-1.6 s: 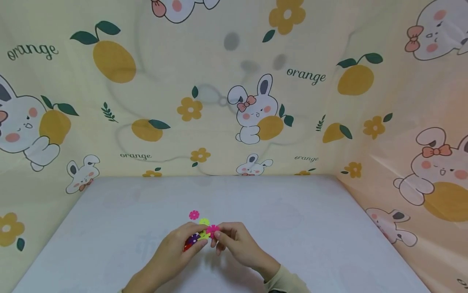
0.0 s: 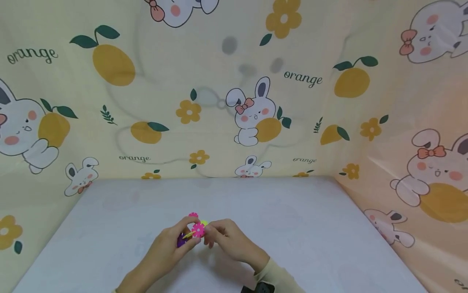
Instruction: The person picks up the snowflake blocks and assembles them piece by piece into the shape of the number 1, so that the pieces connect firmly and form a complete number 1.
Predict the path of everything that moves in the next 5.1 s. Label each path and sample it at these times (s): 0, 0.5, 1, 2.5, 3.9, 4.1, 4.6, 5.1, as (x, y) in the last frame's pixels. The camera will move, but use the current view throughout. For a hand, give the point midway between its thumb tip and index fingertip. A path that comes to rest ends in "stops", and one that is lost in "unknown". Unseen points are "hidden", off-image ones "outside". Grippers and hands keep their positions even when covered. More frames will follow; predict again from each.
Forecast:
green snowflake block: hidden (208, 234) (210, 238) (214, 224) (210, 230) stops
left hand: (206, 230) (203, 226) (204, 226) (207, 236) stops
right hand: (208, 234) (214, 231) (214, 236) (218, 222) (214, 230) (213, 231) (211, 234) (211, 234)

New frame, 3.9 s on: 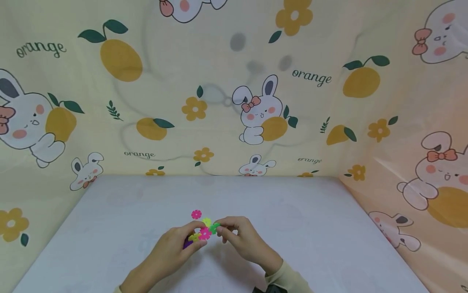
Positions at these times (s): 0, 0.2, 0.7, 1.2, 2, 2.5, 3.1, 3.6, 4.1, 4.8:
multicolored snowflake block chain: (189, 241) (190, 241) (190, 241) (190, 240) (191, 237) (190, 237) (190, 243) (188, 242) (180, 233) (181, 235)
pink snowflake block: (205, 234) (205, 233) (204, 234) (204, 234) (202, 232) (201, 234) (198, 239) (196, 238) (187, 229) (187, 231)
green snowflake block: (214, 228) (214, 228) (213, 230) (213, 230) (210, 230) (209, 229) (206, 234) (204, 234) (196, 224) (198, 226)
left hand: (212, 237) (211, 237) (212, 238) (213, 236) (211, 230) (211, 229) (215, 234) (211, 234) (202, 225) (202, 227)

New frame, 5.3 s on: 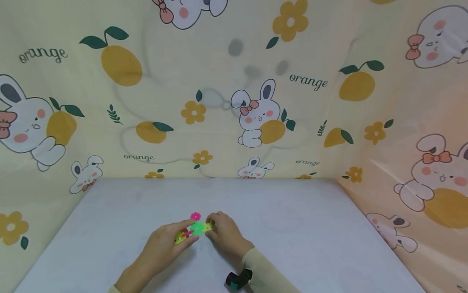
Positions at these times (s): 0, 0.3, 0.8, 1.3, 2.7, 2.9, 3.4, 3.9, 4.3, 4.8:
yellow snowflake block: (207, 227) (209, 229) (211, 221) (211, 218) (207, 218) (205, 217) (203, 218) stops
right hand: (210, 228) (212, 228) (215, 219) (215, 214) (211, 215) (210, 215) (208, 217) (207, 217) stops

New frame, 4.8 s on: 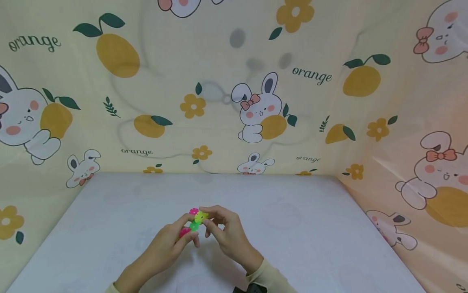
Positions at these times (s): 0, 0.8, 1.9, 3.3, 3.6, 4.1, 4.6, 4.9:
multicolored snowflake block chain: (181, 235) (181, 235) (173, 227) (173, 229) (174, 231) (179, 232) stops
pink snowflake block: (184, 232) (184, 232) (177, 222) (176, 224) (178, 226) (183, 228) (182, 231) (184, 232)
green snowflake block: (194, 226) (194, 226) (185, 215) (184, 216) (187, 218) (191, 221) (193, 223) (194, 224)
yellow snowflake block: (200, 217) (199, 217) (192, 210) (189, 209) (193, 212) (197, 215) (199, 217) (201, 218)
pink snowflake block: (194, 212) (194, 212) hidden (208, 217) (213, 211) (219, 210) (214, 208) (214, 209)
left hand: (205, 228) (205, 227) (196, 217) (195, 210) (199, 211) (203, 214) (204, 216) (207, 219)
right hand: (204, 215) (203, 215) (206, 210) (211, 216) (216, 210) stops

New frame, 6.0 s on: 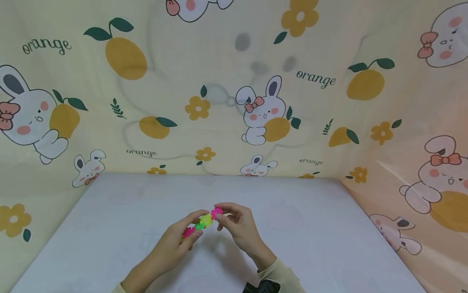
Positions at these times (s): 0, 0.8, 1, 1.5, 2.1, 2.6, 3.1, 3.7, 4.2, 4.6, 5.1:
multicolored snowflake block chain: (186, 235) (185, 234) (184, 234) (182, 234) (182, 234) (182, 234) (184, 236) (185, 235) (194, 243) (200, 241) (205, 239)
pink snowflake block: (189, 232) (188, 231) (187, 231) (185, 231) (185, 231) (186, 231) (187, 233) (188, 233) (205, 229) (212, 227) (217, 223)
green snowflake block: (200, 226) (199, 226) (198, 226) (197, 226) (198, 227) (198, 227) (199, 228) (199, 228) (213, 220) (219, 218) (224, 214)
yellow snowflake block: (206, 221) (206, 221) (206, 221) (204, 220) (204, 221) (204, 221) (206, 223) (207, 221) (218, 212) (224, 210) (229, 207)
pink snowflake block: (216, 213) (216, 213) (216, 213) (214, 214) (214, 214) (215, 214) (216, 215) (215, 213) (225, 205) (230, 203) (235, 200)
left hand: (212, 222) (210, 222) (210, 221) (210, 221) (210, 221) (210, 221) (211, 223) (212, 221) (213, 228) (212, 232) (209, 235)
right hand: (218, 211) (218, 212) (217, 213) (216, 213) (216, 214) (216, 214) (217, 214) (216, 212) (228, 202) (233, 198) (238, 196)

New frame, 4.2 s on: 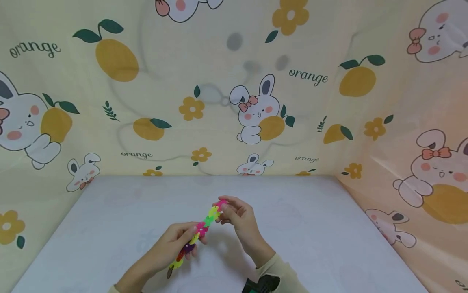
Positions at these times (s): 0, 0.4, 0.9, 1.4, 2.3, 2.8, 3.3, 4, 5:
multicolored snowflake block chain: (191, 243) (197, 241) (202, 239) (205, 238) (210, 234) (211, 234) (215, 237) (216, 238) (213, 245)
pink snowflake block: (202, 230) (208, 227) (213, 223) (217, 222) (219, 218) (219, 218) (222, 220) (219, 222) (215, 232)
green snowflake block: (209, 221) (215, 218) (220, 214) (223, 213) (223, 209) (222, 209) (224, 211) (221, 213) (216, 223)
yellow snowflake block: (214, 212) (221, 210) (225, 207) (228, 205) (227, 202) (225, 203) (227, 204) (223, 206) (217, 215)
pink snowflake block: (221, 204) (226, 202) (231, 199) (233, 198) (232, 195) (229, 196) (229, 196) (226, 199) (219, 207)
left hand: (209, 228) (209, 232) (205, 235) (208, 240) (212, 236) (212, 245) (217, 247) (220, 250) (219, 255)
right hand: (224, 201) (230, 198) (234, 195) (236, 193) (233, 197) (231, 199) (231, 200) (230, 204) (221, 218)

